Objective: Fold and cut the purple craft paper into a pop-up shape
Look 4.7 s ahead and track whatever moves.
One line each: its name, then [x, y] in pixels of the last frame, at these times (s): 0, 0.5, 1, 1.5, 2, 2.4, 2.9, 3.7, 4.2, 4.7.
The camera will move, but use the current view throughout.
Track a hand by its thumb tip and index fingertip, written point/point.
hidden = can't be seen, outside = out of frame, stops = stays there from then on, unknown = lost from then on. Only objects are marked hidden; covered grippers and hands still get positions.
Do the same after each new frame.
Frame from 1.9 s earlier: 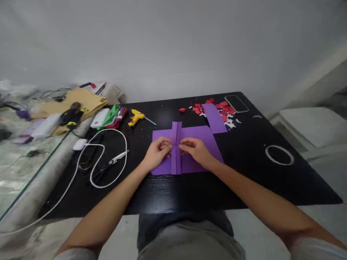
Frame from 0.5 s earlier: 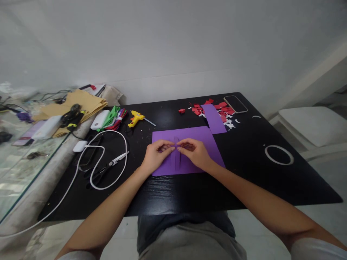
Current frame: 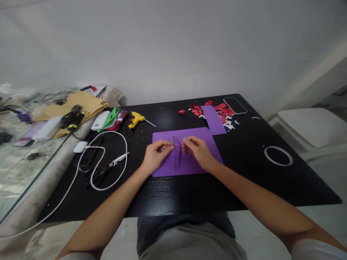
narrow creased purple paper strip: [177, 152] [177, 152] [176, 150] [175, 149] [175, 148] [178, 149] [177, 148] [174, 140] [175, 144] [177, 147]
right hand: [182, 138]/[183, 145] [180, 140]/[181, 144] [177, 149]/[180, 146] [177, 149]/[179, 146] [177, 148]/[179, 147] [180, 146]/[181, 142] [180, 149]/[178, 144] [177, 149]/[178, 145] [180, 147]/[179, 142] [177, 149]/[177, 143]

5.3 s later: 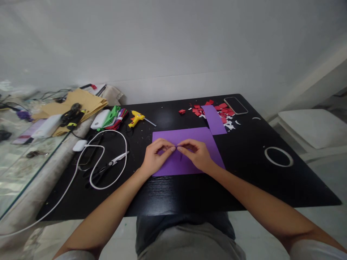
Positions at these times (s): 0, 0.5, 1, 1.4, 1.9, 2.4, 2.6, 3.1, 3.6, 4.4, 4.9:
narrow creased purple paper strip: [177, 152] [176, 153] [176, 154] [176, 154] [176, 153] [176, 154] [176, 153] [177, 157] [177, 159] [178, 154] [177, 151]
left hand: [176, 149]/[174, 148] [175, 146]/[173, 147] [175, 147]/[173, 150] [174, 147]/[172, 151] [173, 148]/[172, 151] [173, 148]/[172, 152] [173, 148]/[172, 152] [173, 144]/[173, 146] [174, 145]/[173, 146] [171, 148]/[170, 140] [173, 149]/[172, 145]
right hand: [177, 148]/[177, 147] [176, 151]/[177, 150] [173, 155]/[179, 157] [175, 154]/[178, 155] [177, 153]/[178, 154] [177, 153]/[178, 153] [177, 153]/[178, 154] [175, 154]/[177, 154] [178, 150]/[175, 150] [180, 146]/[177, 144] [178, 148]/[177, 144]

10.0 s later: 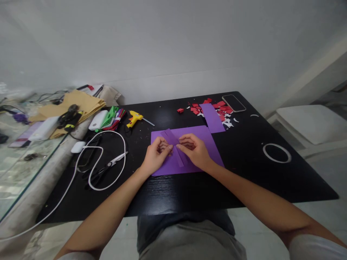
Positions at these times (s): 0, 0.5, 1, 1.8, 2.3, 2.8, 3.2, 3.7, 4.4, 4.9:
narrow creased purple paper strip: [175, 147] [174, 146] [174, 146] [175, 149] [175, 149] [175, 148] [174, 146] [172, 144] [173, 146] [178, 153]
left hand: [173, 146]/[167, 146] [173, 147]/[168, 148] [173, 148]/[170, 147] [172, 148]/[170, 148] [170, 150]/[170, 148] [172, 146]/[169, 147] [173, 146]/[167, 145] [175, 148]/[171, 148] [174, 146]/[170, 145] [171, 149]/[174, 148]

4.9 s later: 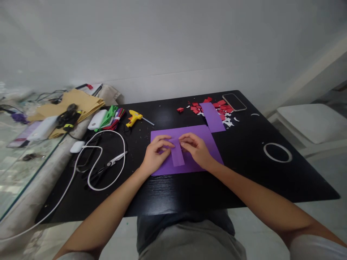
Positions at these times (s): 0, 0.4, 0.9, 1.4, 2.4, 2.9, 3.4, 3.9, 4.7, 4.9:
narrow creased purple paper strip: [177, 153] [175, 147] [173, 147] [175, 150] [176, 151] [175, 151] [175, 152] [175, 152] [174, 148] [176, 149]
left hand: [170, 149]/[174, 147] [172, 148]/[172, 145] [171, 144]/[169, 146] [172, 144]/[170, 147] [172, 144]/[169, 142] [171, 148]/[170, 144] [171, 148]/[171, 145] [172, 150]/[171, 147] [172, 149]/[166, 144] [172, 149]/[170, 149]
right hand: [180, 143]/[179, 140] [177, 147]/[176, 140] [175, 147]/[177, 144] [176, 146]/[177, 144] [177, 147]/[178, 144] [176, 147]/[178, 146] [177, 148]/[178, 147] [177, 149]/[178, 147] [177, 149]/[178, 144] [177, 148]/[179, 149]

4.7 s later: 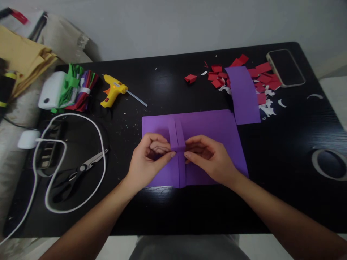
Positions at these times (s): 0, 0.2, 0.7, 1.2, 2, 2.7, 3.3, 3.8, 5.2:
narrow creased purple paper strip: [178, 152] [181, 155] [187, 166] [181, 165] [179, 163] [179, 165] [179, 169] [174, 168] [174, 172]
left hand: [176, 154]/[166, 144] [175, 154]/[173, 154] [176, 163]/[179, 156] [171, 157]/[178, 154] [176, 156]/[174, 143] [174, 151]/[174, 142] [177, 155]/[176, 145] [179, 156]/[180, 152] [178, 157]/[181, 155]
right hand: [183, 155]/[185, 145] [184, 153]/[186, 153] [190, 150]/[185, 150] [185, 156]/[181, 149] [184, 154]/[184, 143] [185, 150]/[182, 144] [182, 155]/[184, 149] [181, 156]/[184, 153] [186, 154]/[185, 154]

